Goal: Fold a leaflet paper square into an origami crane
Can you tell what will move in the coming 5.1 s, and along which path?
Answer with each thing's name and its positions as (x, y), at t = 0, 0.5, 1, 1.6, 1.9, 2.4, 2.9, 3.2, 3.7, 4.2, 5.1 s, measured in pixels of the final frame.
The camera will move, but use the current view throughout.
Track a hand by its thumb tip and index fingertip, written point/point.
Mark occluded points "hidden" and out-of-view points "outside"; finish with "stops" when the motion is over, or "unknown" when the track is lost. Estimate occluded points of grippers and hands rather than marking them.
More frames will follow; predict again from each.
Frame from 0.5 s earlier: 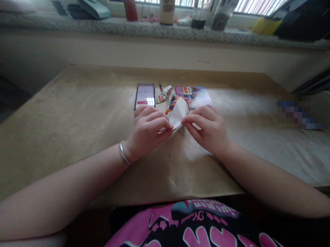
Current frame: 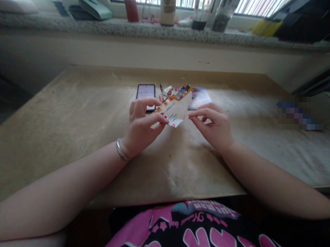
colorful leaflet paper square: (175, 108) (178, 118) (179, 126) stops
left hand: (168, 121)/(165, 124) (168, 129)/(169, 133) (171, 136)/(177, 126) (170, 141)/(175, 139) (172, 139)/(172, 137) (174, 143)/(184, 137) (175, 148)/(183, 146) (175, 148)/(183, 146) (173, 147)/(182, 143) stops
right hand: (192, 117)/(190, 117) (193, 118)/(190, 112) (196, 124)/(191, 126) (194, 129)/(188, 130) (194, 130)/(189, 130) (191, 130)/(188, 129) (191, 129)/(188, 128) (189, 128)/(186, 127) (190, 127)/(189, 127) (188, 127)/(187, 128) (188, 132)/(187, 131)

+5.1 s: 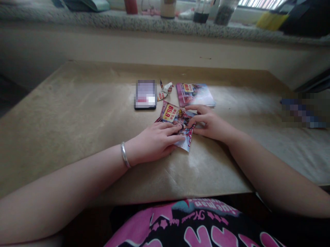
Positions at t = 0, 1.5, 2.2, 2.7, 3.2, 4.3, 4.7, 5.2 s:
colorful leaflet paper square: (179, 124) (179, 124) (177, 123) (177, 122) (177, 120) (177, 124) (176, 128) (176, 131)
left hand: (175, 146)/(184, 140) (176, 142)/(183, 134) (176, 143)/(181, 132) (175, 142)/(180, 126) (177, 138)/(181, 119) (179, 148)/(183, 110) (178, 155)/(182, 109) (175, 148)/(182, 113)
right hand: (190, 130)/(189, 130) (191, 128)/(186, 129) (188, 122)/(188, 124) (188, 121)/(187, 119) (188, 115)/(190, 116) (185, 117)/(196, 120) (183, 125)/(189, 124) (185, 126)/(191, 126)

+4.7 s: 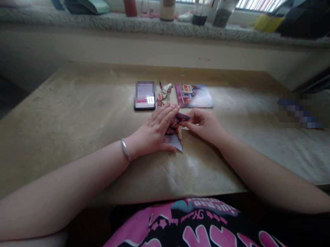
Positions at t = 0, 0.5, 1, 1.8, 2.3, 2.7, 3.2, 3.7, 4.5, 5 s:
colorful leaflet paper square: (175, 128) (175, 131) (176, 128) (170, 119) (173, 120) (175, 118) (176, 115) (177, 119) (176, 117) (176, 113)
left hand: (177, 154)/(180, 109) (174, 147)/(181, 113) (172, 137)/(181, 111) (174, 129)/(171, 98) (176, 126)/(174, 116) (175, 125)/(175, 118) (175, 124)/(172, 121) (175, 126)/(175, 119) (175, 126)/(173, 125) (175, 126)/(176, 126)
right hand: (182, 125)/(187, 124) (183, 126)/(189, 126) (184, 124)/(186, 124) (181, 126)/(180, 121) (182, 123)/(176, 119) (185, 121)/(182, 118) (188, 120)/(185, 120) (187, 123)/(183, 119) (185, 123)/(184, 123) (184, 127)/(183, 126)

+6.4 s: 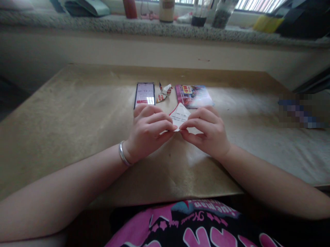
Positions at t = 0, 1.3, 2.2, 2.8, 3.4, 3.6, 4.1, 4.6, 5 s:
colorful leaflet paper square: (178, 117) (176, 116) (173, 112) (177, 119) (179, 126) (178, 126) (178, 126) (176, 124) (176, 124)
left hand: (177, 129)/(173, 131) (175, 127)/(168, 129) (168, 123)/(167, 126) (165, 132)/(174, 129) (167, 134)/(172, 133) (167, 140)/(168, 139) (172, 141)/(182, 137) (173, 142)/(181, 140) (173, 143)/(184, 142)
right hand: (181, 129)/(182, 131) (194, 117)/(192, 118) (192, 117)/(191, 117) (193, 119)/(189, 117) (194, 124)/(191, 127) (195, 125)/(190, 127) (191, 133)/(188, 131) (189, 125)/(187, 125) (189, 120)/(188, 119)

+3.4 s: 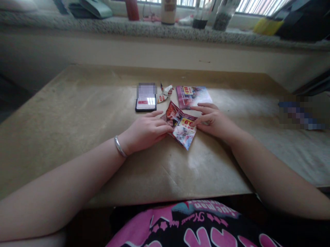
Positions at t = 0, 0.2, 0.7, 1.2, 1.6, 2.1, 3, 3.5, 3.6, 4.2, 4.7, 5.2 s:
colorful leaflet paper square: (180, 126) (179, 126) (179, 126) (177, 124) (177, 124) (176, 122) (176, 128) (174, 134) (174, 135) (174, 133) (170, 126) (174, 124)
left hand: (168, 133)/(173, 133) (168, 139)/(169, 139) (173, 141)/(183, 137) (174, 142)/(182, 140) (174, 142)/(185, 141) (174, 143)/(183, 139) (176, 148)/(180, 130) (175, 161)/(181, 112) (174, 159)/(181, 113) (173, 141)/(181, 110) (175, 132)/(174, 102) (177, 131)/(174, 120)
right hand: (195, 124)/(192, 127) (195, 125)/(191, 127) (191, 132)/(188, 130) (190, 125)/(188, 125) (190, 120)/(188, 119) (187, 116)/(193, 114) (184, 118)/(194, 119) (181, 130)/(185, 130) (181, 130)/(186, 130) (182, 131)/(185, 132) (183, 128)/(179, 125) (183, 126)/(177, 122)

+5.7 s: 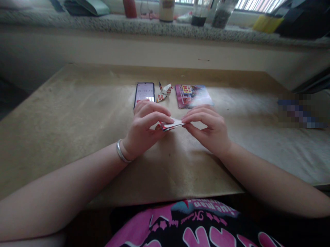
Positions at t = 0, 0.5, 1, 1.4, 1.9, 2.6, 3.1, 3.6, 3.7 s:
colorful leaflet paper square: (173, 124) (177, 117) (177, 120) (178, 122) (177, 123) (177, 122) (177, 121) (177, 118) (176, 115)
left hand: (176, 127)/(171, 124) (176, 127)/(173, 122) (176, 125)/(172, 125) (176, 127)/(178, 124) (177, 128)/(174, 128) (176, 128)/(172, 131) (174, 128)/(171, 130) (172, 123)/(167, 125) (170, 122)/(167, 124)
right hand: (184, 124)/(183, 126) (186, 124)/(184, 125) (185, 124)/(185, 126) (182, 126)/(183, 127) (183, 127)/(182, 130) (186, 126)/(185, 128) (188, 123)/(187, 126) (194, 118)/(194, 118) (192, 120)/(193, 120)

